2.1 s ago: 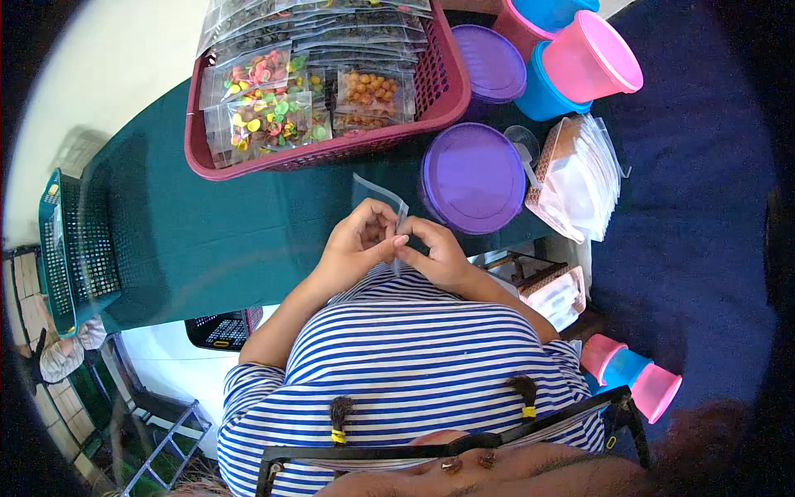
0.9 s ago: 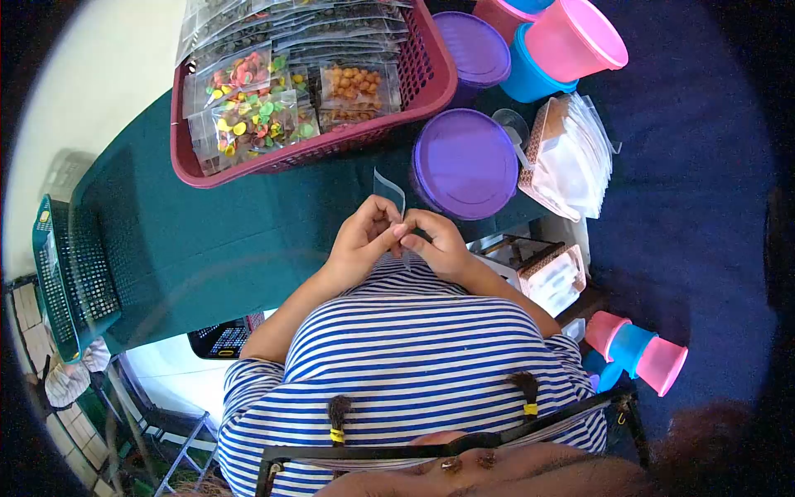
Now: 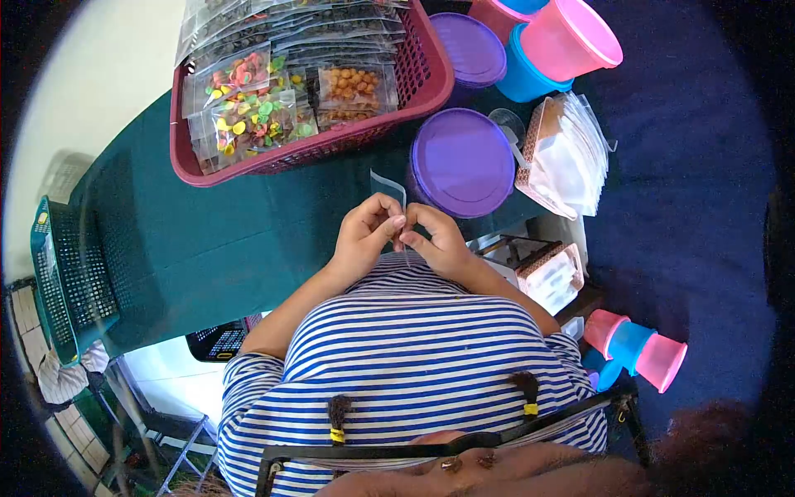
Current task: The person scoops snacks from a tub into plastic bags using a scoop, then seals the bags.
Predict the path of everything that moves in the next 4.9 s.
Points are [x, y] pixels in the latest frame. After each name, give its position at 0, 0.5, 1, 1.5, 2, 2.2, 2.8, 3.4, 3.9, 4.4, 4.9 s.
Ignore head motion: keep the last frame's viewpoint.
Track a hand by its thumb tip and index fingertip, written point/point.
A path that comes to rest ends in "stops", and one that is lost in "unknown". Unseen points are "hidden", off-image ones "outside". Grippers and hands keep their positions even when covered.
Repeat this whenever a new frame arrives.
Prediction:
small clear zip bag: [395, 203] [393, 198] [393, 198] [394, 198] [395, 194] [392, 194] [391, 202] [400, 218] [394, 203] [402, 216] [431, 222]
purple round tub lid: [463, 163] [463, 163] [463, 163] [463, 163] [463, 163] [463, 163] [463, 163] [463, 163] [470, 160] [551, 89] [503, 47]
left hand: [401, 215]/[399, 219] [404, 218]/[394, 213] [402, 214]/[395, 214] [401, 213]/[394, 212] [397, 215]/[393, 222] [393, 211]/[390, 216] [385, 233]/[375, 228] [414, 233]/[409, 187] [405, 213]/[391, 187] [415, 214]/[393, 198] [443, 218]/[419, 205]
right hand: [398, 235]/[404, 236] [399, 230]/[397, 229] [397, 232]/[397, 229] [398, 230]/[396, 228] [401, 226]/[405, 219] [394, 224]/[402, 218] [402, 221]/[410, 221] [416, 215]/[408, 201] [464, 222]/[466, 204] [542, 138]/[552, 134] [515, 115]/[526, 105]

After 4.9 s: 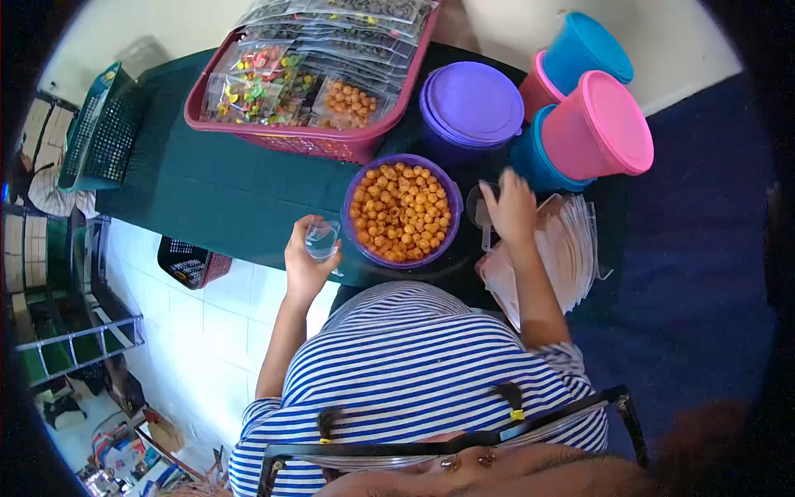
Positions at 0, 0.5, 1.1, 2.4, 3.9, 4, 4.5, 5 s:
small clear zip bag: [322, 240] [343, 231] [370, 241] [410, 258] [391, 267] [365, 249] [347, 228] [352, 230]
translucent white plastic scoop: [483, 220] [491, 210] [485, 219] [424, 264] [416, 268] [465, 232] [441, 200] [419, 218]
left hand: [337, 244]/[317, 219] [355, 242]/[336, 206] [379, 256]/[365, 214] [414, 284]/[412, 245] [397, 287]/[408, 247] [367, 273]/[369, 236] [356, 243]/[341, 211] [363, 246]/[338, 209]
right hand: [481, 186]/[502, 181] [483, 240]/[493, 229] [539, 228]/[543, 221] [438, 263]/[438, 256] [444, 265]/[444, 263] [511, 234]/[512, 233] [469, 204]/[466, 199] [459, 211]/[456, 208]

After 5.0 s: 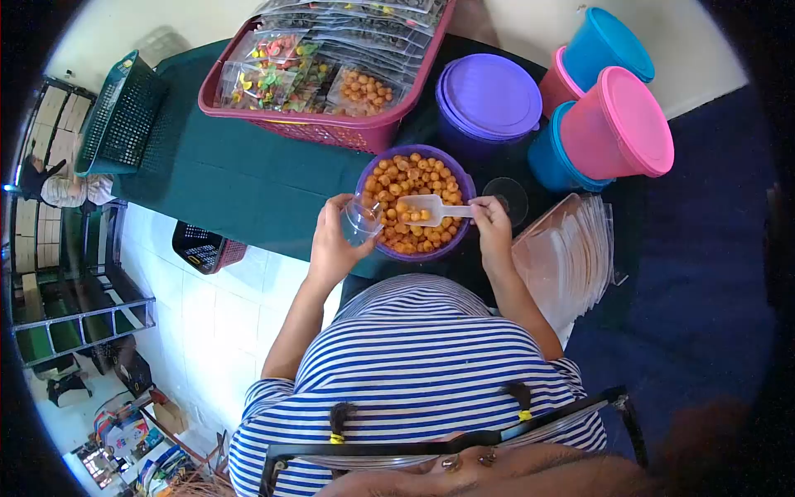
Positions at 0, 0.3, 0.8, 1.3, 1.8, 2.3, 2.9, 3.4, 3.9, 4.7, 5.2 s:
small clear zip bag: [361, 219] [373, 221] [390, 230] [390, 231] [391, 231] [394, 233] [353, 219] [354, 221] [381, 226] [391, 236] [384, 226]
translucent white plastic scoop: [431, 210] [447, 202] [446, 207] [446, 210] [449, 212] [437, 217] [439, 210] [444, 203] [452, 201] [445, 222] [436, 220]
left hand: [372, 236]/[347, 197] [374, 242]/[363, 198] [391, 253]/[387, 201] [394, 252]/[386, 202] [391, 253]/[385, 200] [397, 254]/[391, 201] [366, 235]/[343, 198] [368, 237]/[345, 198] [386, 248]/[375, 201] [396, 259]/[390, 211] [388, 248]/[381, 199]
right hand: [473, 204]/[469, 202] [499, 195]/[494, 191] [503, 195]/[499, 191] [503, 197]/[501, 193] [506, 194]/[504, 191] [493, 210]/[494, 203] [459, 223]/[461, 220] [480, 208]/[481, 205] [493, 202]/[494, 200] [493, 205]/[491, 205] [469, 241]/[475, 232]

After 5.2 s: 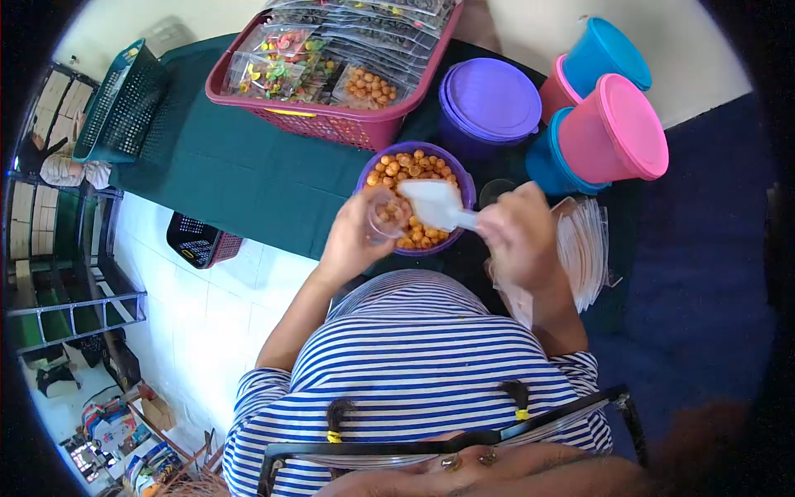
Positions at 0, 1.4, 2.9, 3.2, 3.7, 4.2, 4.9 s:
small clear zip bag: [386, 217] [351, 218] [366, 220] [364, 219] [376, 222] [380, 226] [382, 227]
translucent white plastic scoop: [441, 207] [437, 192] [422, 196] [421, 191] [434, 196] [433, 208] [435, 209]
left hand: [389, 239]/[384, 190] [367, 232]/[344, 192] [375, 239]/[359, 194] [374, 239]/[357, 194] [381, 244]/[368, 195] [384, 248]/[377, 197] [385, 249]/[378, 197]
right hand: [472, 229]/[479, 220] [468, 200]/[467, 204] [441, 208]/[443, 205] [459, 196]/[454, 197] [486, 189]/[473, 194] stops

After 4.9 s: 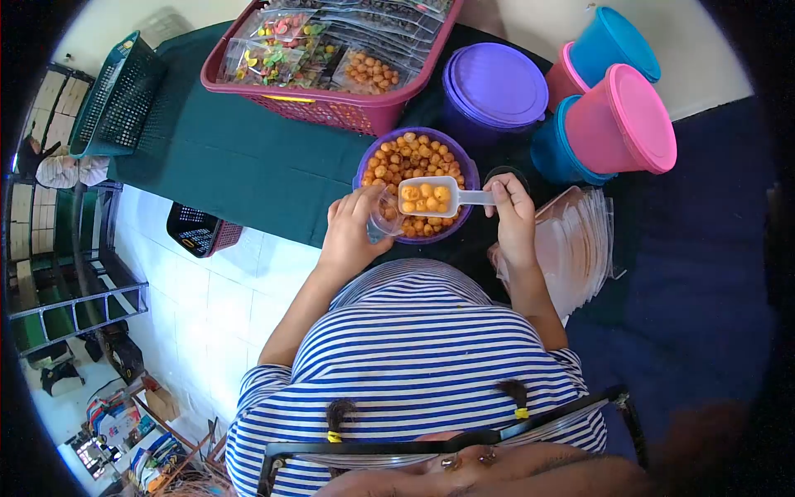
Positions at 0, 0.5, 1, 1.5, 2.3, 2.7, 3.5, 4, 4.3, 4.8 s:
small clear zip bag: [385, 216] [384, 216] [384, 214] [385, 214] [388, 216] [388, 216] [391, 215] [393, 215] [372, 214] [316, 225]
translucent white plastic scoop: [440, 198] [437, 199] [434, 200] [437, 200] [441, 199] [440, 200] [436, 202] [421, 209] [411, 240] [529, 186]
right hand: [495, 180]/[483, 188] [490, 184]/[481, 190] [488, 185]/[479, 192] [491, 184]/[483, 192] [493, 184]/[483, 192] [493, 184]/[484, 192] [488, 184]/[480, 192] [462, 176]/[463, 176] [448, 130]/[454, 126] [556, 183]/[556, 183]

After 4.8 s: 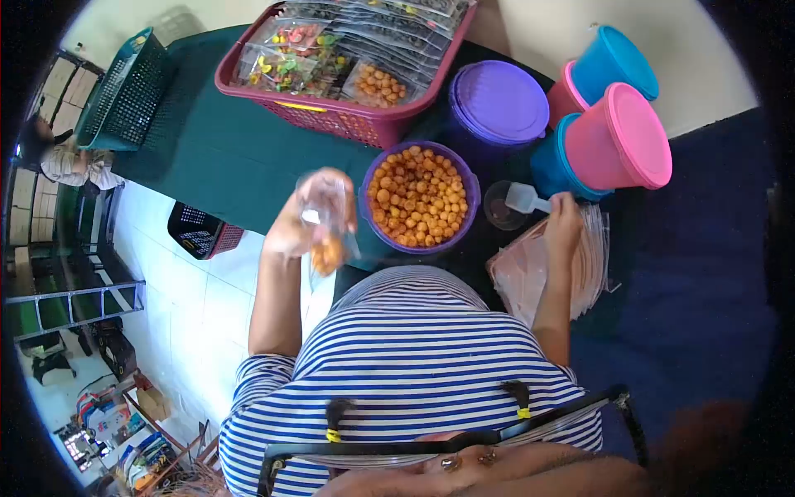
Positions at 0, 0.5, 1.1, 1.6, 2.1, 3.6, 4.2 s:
small clear zip bag: [327, 229] [356, 219] [344, 221] [338, 209] [339, 207] [407, 239] [421, 234]
purple round tub lid: [502, 101] [502, 101] [503, 102] [407, 198] [434, 190] stops
translucent white plastic scoop: [528, 200] [512, 214] stops
left hand: [325, 236]/[350, 184] [372, 220]/[370, 178] [363, 227]/[353, 187] [357, 213]/[342, 173] [360, 213]/[337, 173] [406, 255]/[414, 201] [406, 225]/[400, 214]
right hand: [554, 197]/[554, 198] [527, 218]/[531, 215] [506, 145]/[509, 139] [433, 252]/[430, 243] [458, 244]/[455, 235] [419, 245]/[419, 209] [443, 219]/[439, 210]

